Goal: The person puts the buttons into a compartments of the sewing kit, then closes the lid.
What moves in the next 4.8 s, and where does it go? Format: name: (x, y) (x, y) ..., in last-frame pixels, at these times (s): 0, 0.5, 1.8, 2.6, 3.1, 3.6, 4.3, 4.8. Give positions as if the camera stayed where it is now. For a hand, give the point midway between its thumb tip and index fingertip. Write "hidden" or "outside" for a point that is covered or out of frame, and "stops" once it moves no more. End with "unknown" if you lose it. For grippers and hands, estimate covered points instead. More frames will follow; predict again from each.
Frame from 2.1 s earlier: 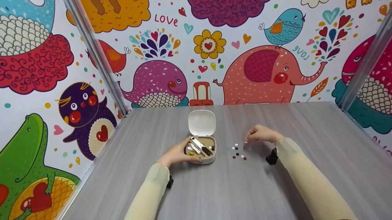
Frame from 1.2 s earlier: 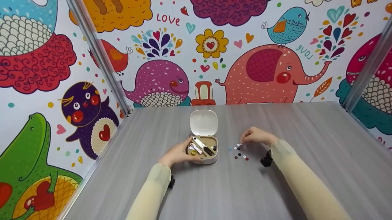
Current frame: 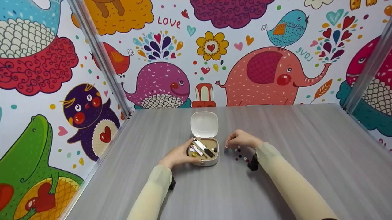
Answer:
pale pink button: (227, 147) (221, 146) (213, 147) (211, 147) stops
right hand: (227, 148) (222, 148) (214, 147) (211, 149) (210, 149) (223, 143) (239, 147) (238, 149)

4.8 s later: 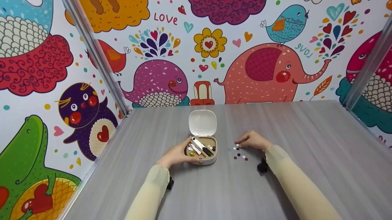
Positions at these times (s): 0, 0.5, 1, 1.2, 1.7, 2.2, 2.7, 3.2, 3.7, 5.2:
white button: (238, 145) (238, 145) (240, 145) (240, 145) (240, 142) (240, 140) (238, 138) (231, 138) (224, 140) (213, 143)
right hand: (237, 147) (239, 148) (241, 147) (241, 146) (241, 145) (242, 142) (239, 140) (233, 140) (224, 141) (214, 145)

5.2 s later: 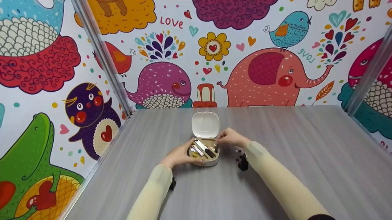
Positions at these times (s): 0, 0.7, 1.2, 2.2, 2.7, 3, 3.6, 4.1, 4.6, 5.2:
right hand: (216, 146) (214, 148) (215, 148) (221, 144) (236, 143) (239, 148) (239, 153) stops

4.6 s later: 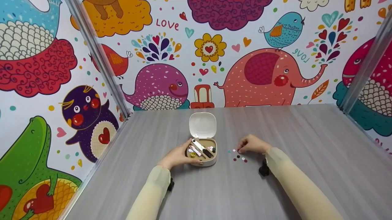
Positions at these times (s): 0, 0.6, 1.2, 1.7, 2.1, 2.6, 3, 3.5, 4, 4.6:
dark brown button: (238, 150) (238, 150) (239, 146) (238, 142) (237, 140) (231, 140) (227, 142) (221, 143) (216, 142) (214, 144)
right hand: (238, 154) (239, 152) (239, 148) (240, 144) (238, 142) (232, 142) (228, 144) (222, 145) (217, 145) (214, 147)

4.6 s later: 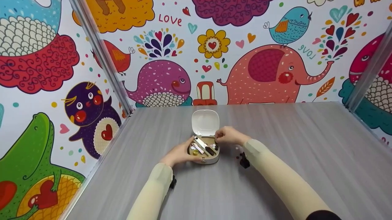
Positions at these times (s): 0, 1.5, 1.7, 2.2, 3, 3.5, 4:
right hand: (217, 144) (234, 141) (242, 144) (244, 148) stops

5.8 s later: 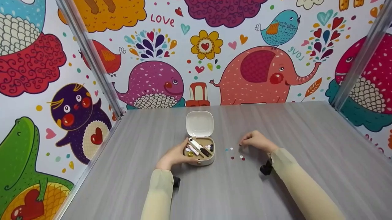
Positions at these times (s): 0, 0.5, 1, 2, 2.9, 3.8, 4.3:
black button: (241, 145) (241, 138) (239, 135) (234, 132) (225, 134) (218, 138) (213, 140)
right hand: (240, 146) (241, 140) (239, 137) (234, 134) (226, 135) (217, 140) (213, 141)

